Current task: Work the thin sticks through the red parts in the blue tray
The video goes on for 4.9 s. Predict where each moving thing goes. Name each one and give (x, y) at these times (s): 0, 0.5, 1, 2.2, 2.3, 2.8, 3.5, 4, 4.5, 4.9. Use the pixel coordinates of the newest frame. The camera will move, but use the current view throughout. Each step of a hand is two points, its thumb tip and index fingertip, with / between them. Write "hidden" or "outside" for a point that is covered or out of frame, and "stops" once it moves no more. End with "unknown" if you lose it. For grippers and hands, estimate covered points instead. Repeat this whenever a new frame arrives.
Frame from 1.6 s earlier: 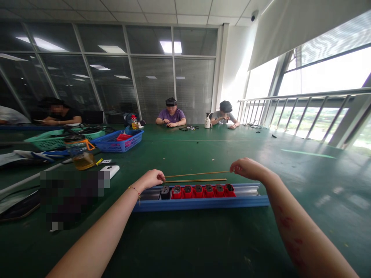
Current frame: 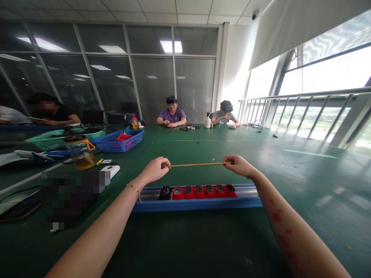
thin wooden stick: (197, 164) (197, 178) (196, 185) (197, 187) (196, 187) (194, 185) (193, 165) (192, 178) stops
thin wooden stick: (197, 164) (197, 177) (196, 185) (197, 188) (196, 188) (193, 188) (191, 187) (191, 187) (209, 162) (196, 174)
thin wooden stick: (197, 164) (197, 178) (196, 186) (197, 189) (196, 189) (190, 189) stops
left hand: (159, 164)/(161, 165) (162, 171)/(159, 176) (160, 179)/(154, 186) (158, 182)/(157, 186) (157, 181)/(154, 186) (152, 181)/(151, 183) (152, 162)/(152, 162) (155, 177)/(155, 176) stops
right hand: (217, 161)/(215, 161) (221, 174)/(226, 180) (219, 181)/(224, 184) (219, 181)/(219, 181) (219, 181)/(220, 181) (220, 184)/(221, 180) (225, 172)/(219, 166) (229, 181)/(224, 181) (235, 162)/(232, 163) (221, 169)/(218, 170)

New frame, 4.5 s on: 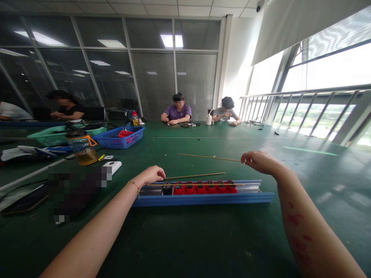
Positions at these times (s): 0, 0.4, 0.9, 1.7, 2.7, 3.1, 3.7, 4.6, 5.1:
thin wooden stick: (194, 176) (193, 176) (193, 177) (193, 177) (193, 177) (193, 177) (193, 177) (200, 168) (199, 179)
thin wooden stick: (210, 158) (197, 170) (194, 175) (194, 176) (194, 176) (194, 176) (193, 177) (200, 167) (199, 178)
thin wooden stick: (191, 184) (191, 184) (191, 184) (192, 184) (193, 172) (193, 174) (193, 177) (200, 166) (199, 180)
left hand: (156, 175)/(157, 174) (156, 175)/(156, 174) (155, 174)/(155, 172) (154, 172)/(154, 172) (157, 172)/(159, 168) (155, 172)/(159, 169) (151, 174)/(156, 173) (161, 167)/(161, 168) (158, 176)/(151, 181)
right hand: (237, 158)/(233, 159) (222, 165)/(218, 166) (217, 168)/(214, 170) (227, 184)/(220, 176) (214, 166)/(210, 167) (213, 170)/(210, 170) (216, 174)/(211, 171) (225, 160)/(225, 167) (226, 175)/(230, 179)

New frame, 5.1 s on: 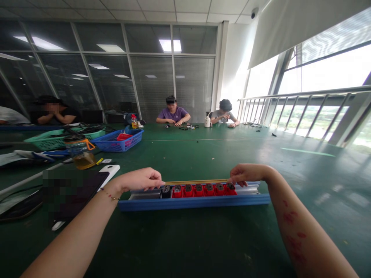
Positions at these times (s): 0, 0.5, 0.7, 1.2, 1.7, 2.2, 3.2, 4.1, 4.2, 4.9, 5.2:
thin wooden stick: (197, 181) (197, 184) (197, 184) (196, 184) (195, 183) (191, 162) (190, 178) stops
thin wooden stick: (197, 181) (197, 185) (197, 185) (196, 186) (193, 186) (189, 186) (190, 184) (205, 170) (200, 173) (191, 177) (193, 177)
thin wooden stick: (197, 182) (197, 186) (197, 187) (195, 187) (190, 187) stops
left hand: (157, 179)/(150, 184) (159, 181)/(151, 187) (158, 181)/(151, 187) (156, 182)/(151, 186) (154, 178)/(151, 181) (148, 153)/(147, 153) (154, 174)/(154, 174) (154, 175)/(154, 176) (157, 172)/(153, 176) (155, 175)/(154, 175) (155, 175)/(154, 175)
right hand: (223, 177)/(227, 181) (221, 179)/(224, 180) (221, 181)/(224, 180) (221, 180)/(224, 180) (220, 180)/(223, 179) (222, 181)/(223, 177) (225, 176)/(222, 177) (226, 157)/(227, 163) (221, 163)/(224, 166) (211, 172)/(207, 170) (218, 171)/(216, 170)

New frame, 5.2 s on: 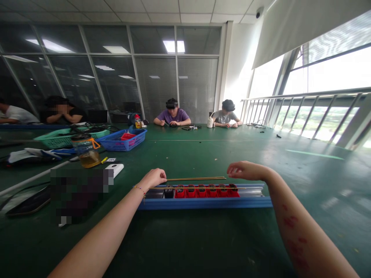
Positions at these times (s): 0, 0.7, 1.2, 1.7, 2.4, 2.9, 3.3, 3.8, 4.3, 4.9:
thin wooden stick: (195, 179) (195, 179) (195, 179) (195, 179) (195, 179) (194, 180) (195, 179) (196, 172) (202, 168) (202, 182)
thin wooden stick: (196, 178) (196, 178) (196, 178) (196, 178) (196, 178) (195, 179) (195, 179) (196, 172) (202, 169) (201, 183)
thin wooden stick: (194, 188) (188, 182) (204, 171) (197, 176) (194, 176) (194, 179) (194, 179) (195, 172) (201, 170) (200, 184)
left hand: (159, 175)/(157, 175) (159, 174)/(158, 175) (158, 172)/(158, 175) (162, 176)/(159, 175) (159, 175)/(158, 175) (158, 175)/(159, 174) (156, 175)/(160, 175) (159, 170)/(161, 171) (167, 164)/(165, 166) (165, 177)/(159, 182)
right hand: (222, 172)/(220, 171) (226, 171)/(222, 173) (233, 154)/(231, 158) (220, 170)/(217, 169) (215, 169)/(211, 170) (215, 172)/(211, 173) (216, 174)/(211, 173) (216, 169)/(213, 168) (221, 164)/(223, 170) (225, 177)/(229, 179)

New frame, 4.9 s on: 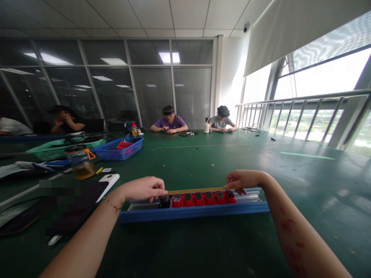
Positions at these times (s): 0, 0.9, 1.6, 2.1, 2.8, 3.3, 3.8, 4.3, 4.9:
thin wooden stick: (195, 190) (193, 193) (191, 188) (182, 173) (190, 183) (190, 186) stops
thin wooden stick: (195, 191) (194, 194) (190, 194) (190, 194) (188, 192) (198, 168) (190, 176) (191, 184) (191, 186)
thin wooden stick: (195, 192) (194, 195) (189, 196) stops
left hand: (159, 187)/(154, 192) (156, 190)/(153, 192) (153, 183)/(151, 185) (141, 167)/(141, 167) (150, 183)/(153, 182) stops
right hand: (218, 184)/(223, 186) (217, 189)/(216, 186) (216, 188)/(215, 185) (223, 183)/(224, 180) (222, 184)/(223, 186) (228, 152)/(228, 160) (211, 164)/(211, 170) (211, 177)/(208, 176) (221, 194)/(220, 185)

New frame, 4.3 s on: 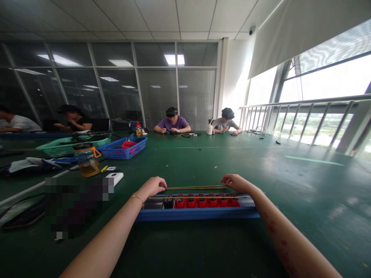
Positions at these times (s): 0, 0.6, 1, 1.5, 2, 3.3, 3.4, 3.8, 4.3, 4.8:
thin wooden stick: (195, 188) (195, 188) (195, 188) (195, 188) (195, 188) (194, 187) (193, 185) (195, 173) (201, 183) (199, 193)
thin wooden stick: (195, 186) (196, 187) (196, 187) (196, 187) (196, 187) (194, 186) (193, 184) (195, 173) (201, 183) (199, 194)
thin wooden stick: (193, 198) (193, 198) (190, 194) (198, 170) (195, 182) (194, 186) (194, 184) (195, 173) (201, 184) (198, 195)
left hand: (157, 184)/(158, 184) (157, 184)/(158, 184) (157, 184)/(158, 184) (156, 184)/(157, 184) (156, 184)/(161, 177) (154, 185)/(159, 185) (154, 184)/(158, 184) (157, 169)/(162, 169) (163, 176)/(162, 174) (159, 188)/(159, 187)
right hand: (216, 179)/(213, 178) (227, 197)/(226, 188) (224, 188)/(224, 188) (221, 169)/(217, 172) (214, 178)/(208, 178) (218, 181)/(212, 179) (217, 178)/(211, 177) (216, 170)/(212, 171) (223, 174)/(225, 181) (222, 187)/(224, 188)

